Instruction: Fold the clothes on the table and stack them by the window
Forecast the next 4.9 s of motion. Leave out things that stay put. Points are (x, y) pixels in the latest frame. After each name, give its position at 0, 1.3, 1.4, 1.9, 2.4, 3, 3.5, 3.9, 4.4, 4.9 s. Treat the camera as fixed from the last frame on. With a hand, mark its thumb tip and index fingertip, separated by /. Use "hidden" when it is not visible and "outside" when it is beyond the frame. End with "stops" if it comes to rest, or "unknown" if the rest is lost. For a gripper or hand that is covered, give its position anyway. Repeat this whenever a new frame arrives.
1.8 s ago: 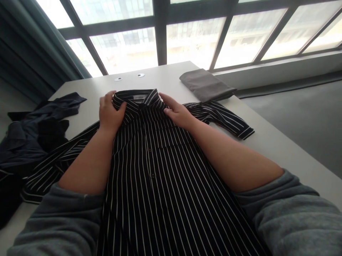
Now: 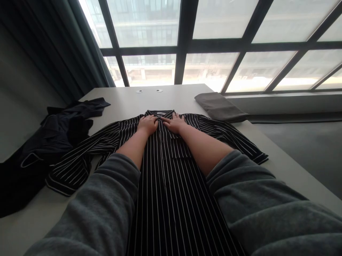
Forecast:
left hand: (157, 121)/(157, 118) (155, 120)/(155, 120) (157, 120)/(157, 121) (159, 122)/(161, 120) (162, 122)/(165, 119) (165, 122)/(165, 118) (163, 119)/(161, 115) (155, 117)/(155, 114) (155, 117)/(152, 114) (153, 117)/(150, 112)
right hand: (162, 122)/(163, 117) (163, 125)/(161, 121) (163, 125)/(161, 122) (165, 122)/(164, 122) (169, 121)/(165, 120) (168, 116)/(169, 113) (168, 118)/(166, 118) (166, 119)/(165, 115) (166, 119)/(166, 114) (170, 119)/(169, 113)

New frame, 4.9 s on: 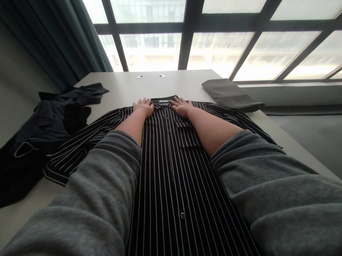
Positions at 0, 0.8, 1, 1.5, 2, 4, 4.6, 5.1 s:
left hand: (153, 104)/(149, 99) (158, 109)/(153, 102) (141, 114)/(137, 107) (153, 110)/(150, 104) (152, 108)/(147, 104) (106, 137)/(104, 129) (134, 204)/(142, 182) (127, 253)/(139, 221)

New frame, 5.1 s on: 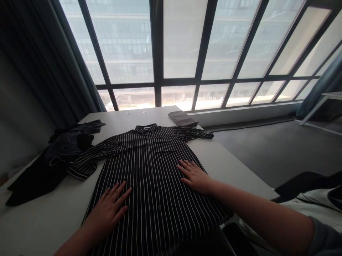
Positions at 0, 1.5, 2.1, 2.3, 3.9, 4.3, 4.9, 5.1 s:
left hand: (125, 206)/(131, 189) (132, 172)/(135, 167) (131, 172)/(134, 165) (128, 170)/(128, 161) stops
right hand: (179, 179)/(176, 165) (190, 136)/(193, 135) (183, 132)/(186, 130) (181, 134)/(185, 131) (215, 137)/(215, 135) (211, 129)/(212, 126) (167, 123)/(166, 118) (155, 141)/(152, 133)

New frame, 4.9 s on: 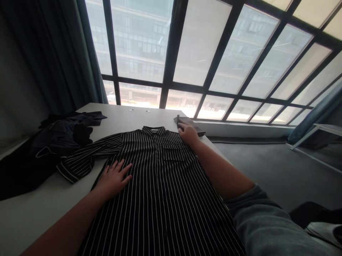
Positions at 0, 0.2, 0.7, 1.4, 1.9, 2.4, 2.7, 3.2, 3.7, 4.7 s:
left hand: (130, 176)/(130, 164) (130, 176)/(130, 164) (130, 176)/(130, 164) (131, 176)/(130, 164) (130, 176)/(130, 165) (126, 178)/(127, 166) (86, 158)/(74, 154) (76, 166)/(69, 169) (82, 160)/(77, 164) (70, 152)/(53, 144)
right hand: (179, 129)/(178, 123) (162, 146)/(159, 136) (153, 153)/(153, 145) (167, 147)/(166, 141) (185, 157)/(183, 149) (190, 157)/(188, 150) stops

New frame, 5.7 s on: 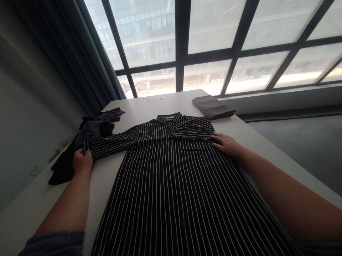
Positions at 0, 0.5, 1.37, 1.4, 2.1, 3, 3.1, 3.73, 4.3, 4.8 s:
black shirt with white stripes: (175, 168) (174, 168) (177, 169) (177, 169) (171, 158) stops
left hand: (89, 149)/(85, 149) (89, 138)/(86, 140) (163, 121)/(160, 120) (165, 122)/(162, 121) (148, 132)/(145, 129) (143, 129)/(138, 125) (143, 128)/(138, 124) (145, 164)/(148, 153) (130, 215)/(135, 193) (130, 218)/(134, 195)
right hand: (212, 144)/(209, 136) (212, 144)/(209, 136) (210, 144)/(208, 136) (210, 144)/(208, 136) (212, 142)/(206, 134) (198, 135)/(195, 128) (198, 135)/(195, 128) (208, 156)/(200, 147) (220, 202)/(210, 182) (222, 200)/(211, 182)

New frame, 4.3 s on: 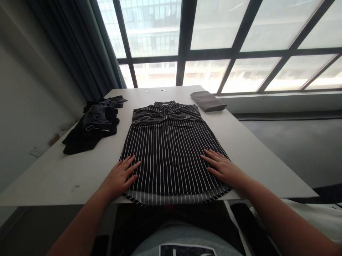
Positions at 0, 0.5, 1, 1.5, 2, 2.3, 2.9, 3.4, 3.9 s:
left hand: (137, 176)/(141, 162) (137, 177)/(139, 163) (131, 190)/(135, 175) (129, 193)/(133, 182) (176, 165)/(173, 152) (180, 171)/(177, 156) (181, 193)/(183, 175) (164, 132)/(161, 126) (151, 133)/(147, 128)
right hand: (206, 169)/(200, 156) (208, 167)/(201, 156) (214, 190)/(204, 178) (214, 192)/(204, 180) (180, 146)/(174, 140) (165, 134)/(163, 128) (164, 132)/(163, 125) (165, 132)/(163, 126) (166, 129)/(165, 125)

